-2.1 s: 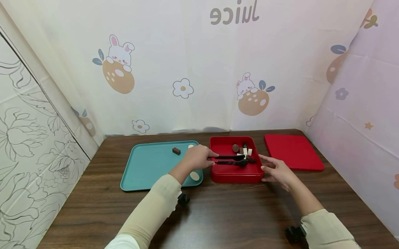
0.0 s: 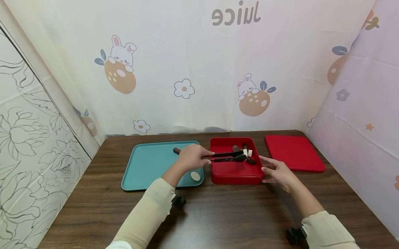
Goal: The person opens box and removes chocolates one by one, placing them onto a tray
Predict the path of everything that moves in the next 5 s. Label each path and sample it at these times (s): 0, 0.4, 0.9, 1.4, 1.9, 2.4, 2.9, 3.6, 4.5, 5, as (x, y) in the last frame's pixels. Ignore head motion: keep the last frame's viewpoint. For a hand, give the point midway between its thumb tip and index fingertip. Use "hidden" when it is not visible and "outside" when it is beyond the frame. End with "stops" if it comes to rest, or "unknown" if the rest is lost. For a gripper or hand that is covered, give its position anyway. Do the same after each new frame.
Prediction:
black tongs: (221, 157) (217, 156) (213, 155) (204, 153) (191, 153) (178, 156) (166, 162) (163, 165) (174, 166) (186, 168)
dark round chocolate: (241, 156) (238, 154) (234, 151) (224, 148) (211, 147) (198, 148) (186, 156) (181, 161) stops
left hand: (219, 159) (216, 159) (210, 158) (199, 158) (186, 159) (173, 162) (161, 168) (158, 171) (169, 172) (181, 172)

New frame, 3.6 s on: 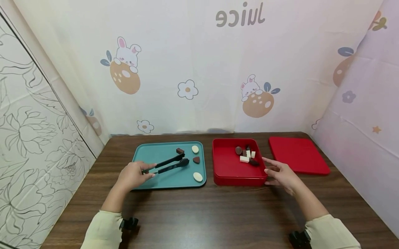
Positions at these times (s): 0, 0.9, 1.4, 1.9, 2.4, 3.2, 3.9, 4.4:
black tongs: (166, 165) (177, 167) (188, 168) (203, 169) (216, 166) (230, 159) (234, 158) (237, 157)
left hand: (161, 171) (172, 172) (184, 173) (198, 172) (211, 168) (227, 160) (233, 157) (235, 157)

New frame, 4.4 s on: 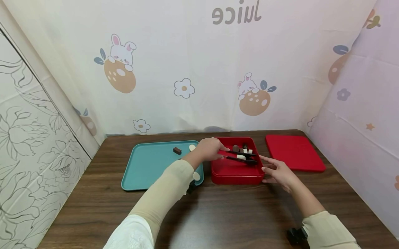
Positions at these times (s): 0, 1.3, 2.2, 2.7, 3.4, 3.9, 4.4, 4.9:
black tongs: (234, 156) (229, 156) (224, 154) (216, 156) (201, 158) (187, 157) (173, 160) (164, 167)
dark oval chocolate: (251, 160) (248, 160) (243, 155) (236, 157) (223, 157) (209, 153) (195, 155) (186, 164)
left hand: (232, 156) (226, 156) (218, 154) (209, 157) (195, 162) (180, 161) (167, 164) (158, 171)

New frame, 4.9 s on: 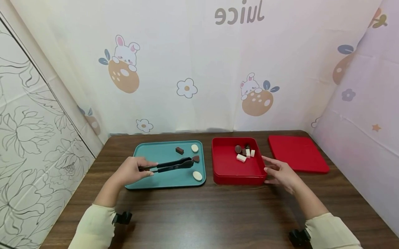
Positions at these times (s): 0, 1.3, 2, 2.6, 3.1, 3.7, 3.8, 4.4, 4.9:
black tongs: (166, 167) (161, 174) (165, 172) (176, 165) (189, 162) (204, 157) (206, 157) (217, 153) (220, 155)
dark oval chocolate: (188, 163) (186, 178) stops
left hand: (160, 170) (155, 178) (160, 176) (171, 169) (183, 166) (198, 160) (200, 159) (211, 154) (213, 156)

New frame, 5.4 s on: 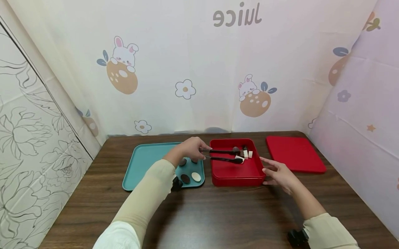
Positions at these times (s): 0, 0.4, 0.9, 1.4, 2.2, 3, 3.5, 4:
black tongs: (221, 156) (223, 156) (226, 157) (226, 157) (223, 156) (212, 156) (201, 157) (189, 158)
white rectangular chocolate: (240, 159) (240, 159) (240, 159) (244, 160) (242, 158) (235, 156) (225, 156) (212, 156)
left hand: (215, 156) (218, 155) (221, 156) (222, 157) (217, 156) (206, 156) (194, 158) (182, 161)

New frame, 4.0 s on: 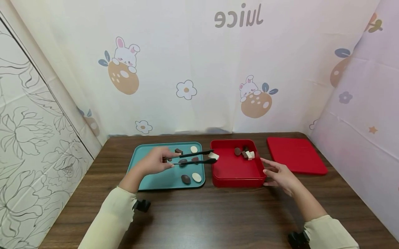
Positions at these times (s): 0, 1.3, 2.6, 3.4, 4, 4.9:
black tongs: (190, 158) (156, 157) (148, 161) (152, 158) (165, 158) (185, 161)
white rectangular chocolate: (213, 156) (177, 148) (165, 152) stops
left hand: (183, 162) (148, 164) (142, 167) (147, 166) (160, 165) (180, 167)

